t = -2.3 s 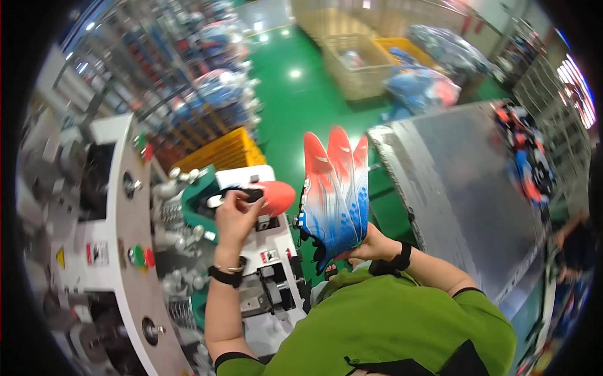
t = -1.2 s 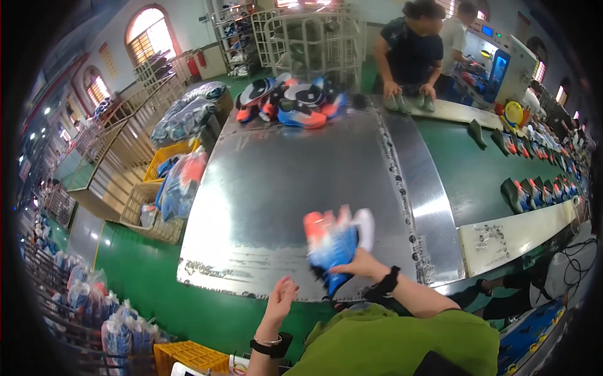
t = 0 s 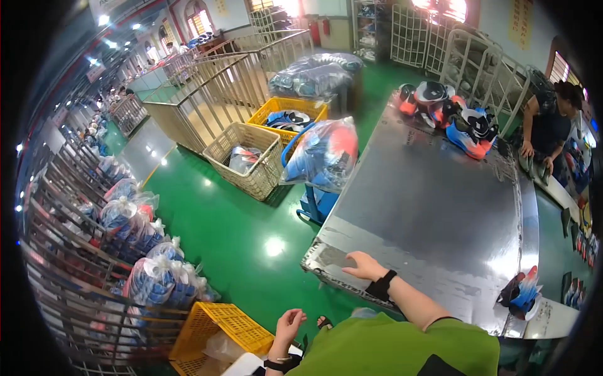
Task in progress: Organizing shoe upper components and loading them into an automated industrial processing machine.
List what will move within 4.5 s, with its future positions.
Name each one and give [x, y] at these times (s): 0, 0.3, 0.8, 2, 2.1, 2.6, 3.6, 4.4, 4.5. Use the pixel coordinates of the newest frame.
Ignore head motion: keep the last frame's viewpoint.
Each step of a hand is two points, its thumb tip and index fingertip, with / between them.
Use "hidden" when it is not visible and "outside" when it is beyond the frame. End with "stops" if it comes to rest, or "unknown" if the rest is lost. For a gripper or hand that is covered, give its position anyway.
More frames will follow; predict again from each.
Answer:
clear plastic bag: [323, 155] [323, 155] [323, 155] [333, 75] [361, 159] [392, 232] [404, 221] [401, 207] [400, 212]
left hand: [301, 312]/[302, 309] [272, 273]/[271, 270] [230, 228]/[230, 227] [360, 131]/[362, 135] [371, 168]/[370, 172] [372, 197]/[370, 200] [364, 183]/[372, 181] [350, 151]/[357, 159] [358, 137]/[366, 145]
right hand: [347, 270]/[351, 257] [321, 228]/[326, 226] [325, 185]/[328, 198] [337, 102]/[345, 102] [349, 103]/[355, 108] [435, 263]/[436, 271] [363, 182]/[373, 180] [386, 166]/[387, 169] [378, 176]/[386, 166]

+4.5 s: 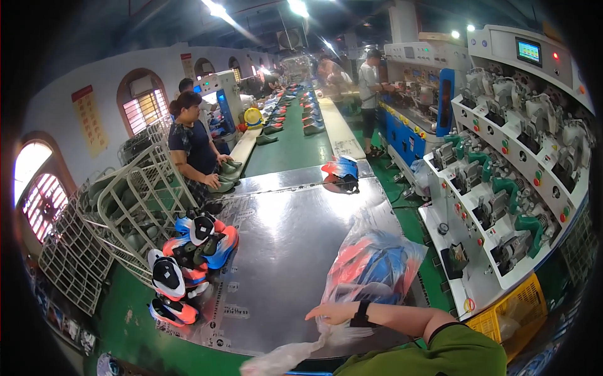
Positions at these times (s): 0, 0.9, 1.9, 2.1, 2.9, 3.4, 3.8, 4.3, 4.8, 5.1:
clear plastic bag: [369, 277] [370, 274] [324, 193] [347, 233] [348, 258] stops
left hand: [282, 362]/[283, 352] [299, 347]/[293, 343] [322, 316]/[323, 308] [323, 309]/[321, 304] [335, 320]/[315, 311] [336, 322]/[314, 319] [335, 325]/[315, 321] [338, 322]/[319, 318] [334, 323]/[317, 319] [338, 318]/[321, 316]
right hand: [323, 324]/[308, 320] [322, 301]/[318, 295] [366, 155]/[371, 153] [356, 160]/[364, 162] [396, 305]/[404, 292] [394, 304]/[401, 308] stops

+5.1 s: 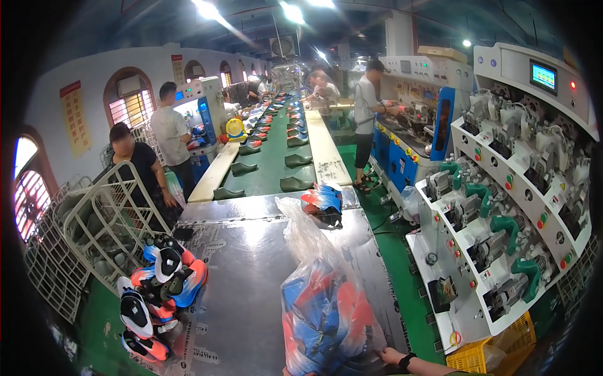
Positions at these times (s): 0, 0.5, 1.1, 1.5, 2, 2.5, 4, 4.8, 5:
clear plastic bag: [327, 305] [332, 304] [317, 219] [345, 362] [337, 328] [337, 316] [337, 360] outside outside
left hand: [313, 372]/[295, 365] [293, 363]/[294, 366] [177, 173]/[194, 178] outside outside outside/[292, 370] outside outside outside
right hand: [374, 352]/[382, 358] [384, 330]/[387, 338] [420, 107]/[410, 125] [458, 368]/[462, 360] outside [375, 368]/[386, 352] outside outside outside

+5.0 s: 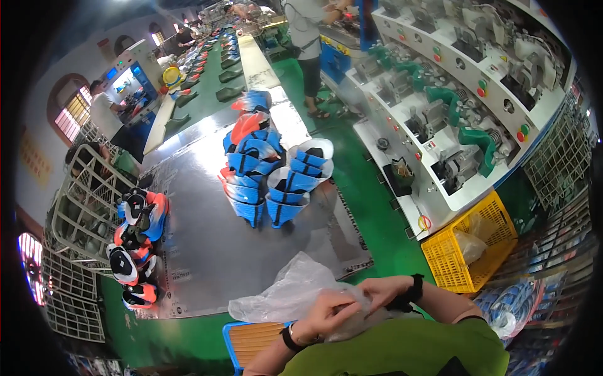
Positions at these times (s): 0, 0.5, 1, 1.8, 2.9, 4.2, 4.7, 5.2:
small stack of blue and coral shoe uppers: [253, 102] [253, 102] [253, 102] [253, 102] [260, 90] stops
clear plastic bag: [301, 294] [503, 239] hidden hidden hidden hidden hidden hidden
stack of blue and coral shoe uppers: [297, 180] [297, 180] [294, 184] [289, 183] [282, 172] stops
stack of blue and coral shoe uppers: [250, 129] [250, 129] [250, 129] [250, 129] [250, 129] [258, 108] [262, 97] [256, 93]
left hand: [360, 308]/[360, 305] [396, 240]/[386, 231] [282, 217]/[258, 221] [296, 226]/[292, 239] [262, 140]/[250, 140] [251, 119]/[251, 125] [253, 113]/[255, 118] [262, 142]/[253, 147]
right hand: [371, 316]/[348, 302] [502, 251]/[509, 244] [383, 192]/[374, 180] [297, 162]/[292, 165] [255, 101]/[247, 94] [271, 109]/[262, 111] [286, 98]/[266, 101] [270, 108]/[255, 106]

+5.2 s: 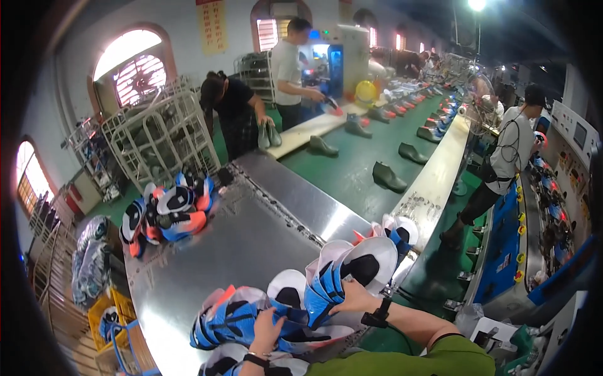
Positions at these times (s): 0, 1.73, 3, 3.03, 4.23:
stack of blue and coral shoe uppers: [344, 277] [322, 243] stops
stack of blue and coral shoe uppers: [285, 303] [288, 303] [308, 295] [308, 295] [258, 309]
stack of blue and coral shoe uppers: [229, 318] [229, 318] [224, 310] [224, 310] [204, 321]
left hand: [286, 319]/[276, 310] [229, 304]/[230, 291] [212, 306]/[207, 303] [208, 306]/[201, 303] [226, 333]/[219, 323]
right hand: [330, 312]/[331, 281] [279, 325]/[280, 315] [284, 313]/[298, 301] [284, 313]/[298, 301] [243, 336]/[247, 316]

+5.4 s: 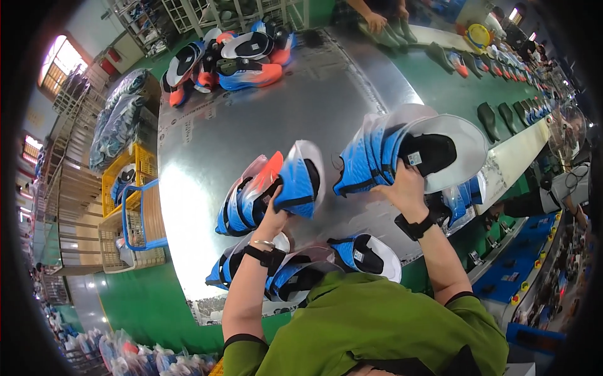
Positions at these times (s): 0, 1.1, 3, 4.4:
stack of blue and coral shoe uppers: [275, 273] [275, 273] [275, 273] [287, 278]
stack of blue and coral shoe uppers: hidden [411, 153] [335, 158] [335, 158]
stack of blue and coral shoe uppers: [407, 155] [289, 173] stops
stack of blue and coral shoe uppers: [267, 191] [244, 196] stops
short stack of blue and coral shoe uppers: [365, 257] [365, 257] [369, 208] [368, 248]
left hand: [287, 206]/[286, 191] [260, 228]/[259, 221] [349, 288]/[350, 278] [271, 306]/[248, 285]
right hand: [375, 191]/[394, 163] [389, 159]/[416, 142] [395, 242]/[391, 225] [339, 284]/[346, 264]

